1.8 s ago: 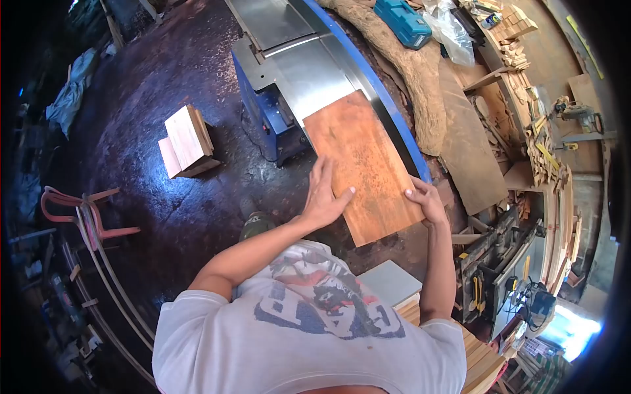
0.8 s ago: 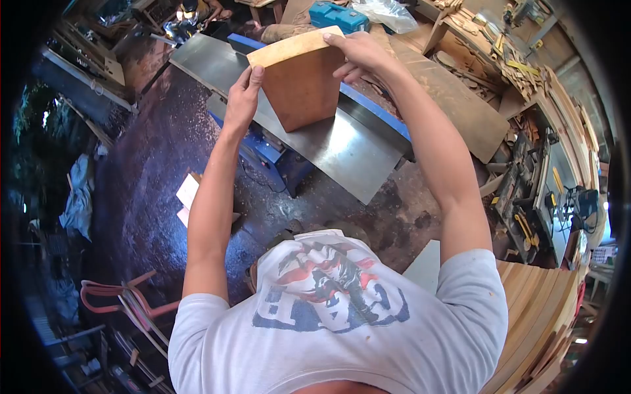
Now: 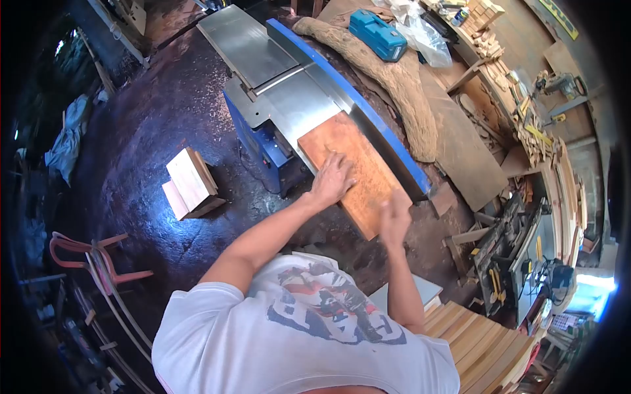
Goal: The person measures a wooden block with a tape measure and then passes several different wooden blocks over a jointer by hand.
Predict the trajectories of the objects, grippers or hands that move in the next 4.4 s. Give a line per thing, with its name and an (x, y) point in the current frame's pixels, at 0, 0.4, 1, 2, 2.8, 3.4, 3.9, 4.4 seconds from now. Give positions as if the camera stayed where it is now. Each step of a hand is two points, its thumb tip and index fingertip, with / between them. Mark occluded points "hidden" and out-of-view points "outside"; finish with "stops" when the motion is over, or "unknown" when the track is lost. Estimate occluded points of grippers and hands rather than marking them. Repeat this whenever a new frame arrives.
thick reddish-brown wooden block: (353, 172) (346, 149) (317, 117) (304, 101) (293, 88) (277, 74) (269, 62) (259, 53)
left hand: (353, 183)/(351, 163) (363, 144)/(342, 119) (332, 104)/(306, 85) unknown
right hand: (383, 205)/(388, 193) (361, 191)/(359, 175) (334, 149)/(327, 132) (319, 129)/(312, 115) (303, 111)/(298, 99) (287, 92)/(282, 82) (274, 78)/(269, 67) (264, 71)/(261, 59)

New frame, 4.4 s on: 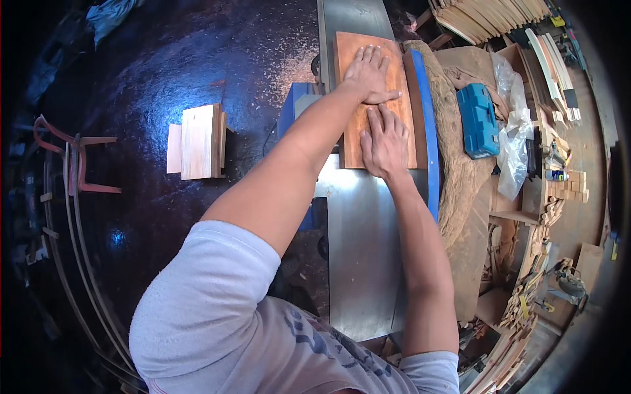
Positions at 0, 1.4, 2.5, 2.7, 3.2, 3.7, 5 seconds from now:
thick reddish-brown wooden block: (377, 100) (319, 39) (251, 302) (233, 288) (283, 249) (365, 312) (380, 236)
right hand: (365, 133)/(372, 109) (281, 93)/(288, 63) (345, 364)/(346, 360) (320, 368)/(316, 366) (333, 367)/(339, 358) (361, 356)/(375, 348) (359, 280)/(377, 257)

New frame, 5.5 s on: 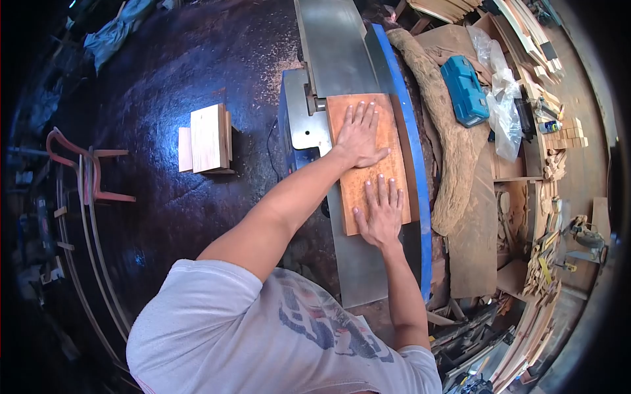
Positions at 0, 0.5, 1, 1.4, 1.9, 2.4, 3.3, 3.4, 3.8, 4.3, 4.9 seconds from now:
thick reddish-brown wooden block: (370, 163) (368, 158) (368, 148) (367, 141) (363, 128) (358, 112) (355, 87) (354, 83) (354, 80) (353, 75) (349, 64)
right hand: (357, 209)/(369, 182) (357, 202)/(368, 176) (357, 190)/(367, 166) (356, 182)/(365, 159) (356, 167)/(363, 146) (354, 150)/(361, 129) (347, 116)/(353, 98) (347, 115)/(353, 96) (345, 108)/(351, 89) (343, 101)/(349, 84) (340, 91)/(347, 74)

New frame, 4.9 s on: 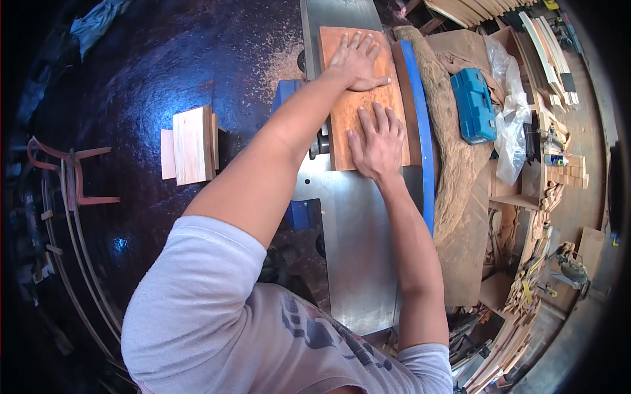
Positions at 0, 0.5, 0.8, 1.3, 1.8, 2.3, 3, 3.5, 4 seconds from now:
thick reddish-brown wooden block: (366, 98) (364, 88) (362, 81) (356, 56) (285, 32) (129, 205) (209, 302) (294, 226) (403, 295)
right hand: (352, 133)/(362, 109) (349, 121)/(361, 98) (348, 111)/(360, 89) (343, 78)/(356, 57) (234, 52)/(246, 42) (331, 292)/(337, 279) (336, 349)/(340, 341) (355, 354)/(365, 339) (398, 331)/(430, 312)

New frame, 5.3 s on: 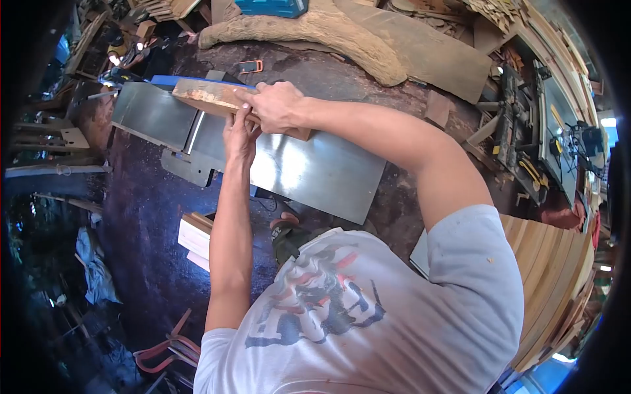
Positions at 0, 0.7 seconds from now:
thick reddish-brown wooden block: (240, 106) (204, 104)
left hand: (245, 103)/(241, 99) (221, 96)/(213, 94)
right hand: (264, 122)/(239, 91) (236, 110)/(211, 83)

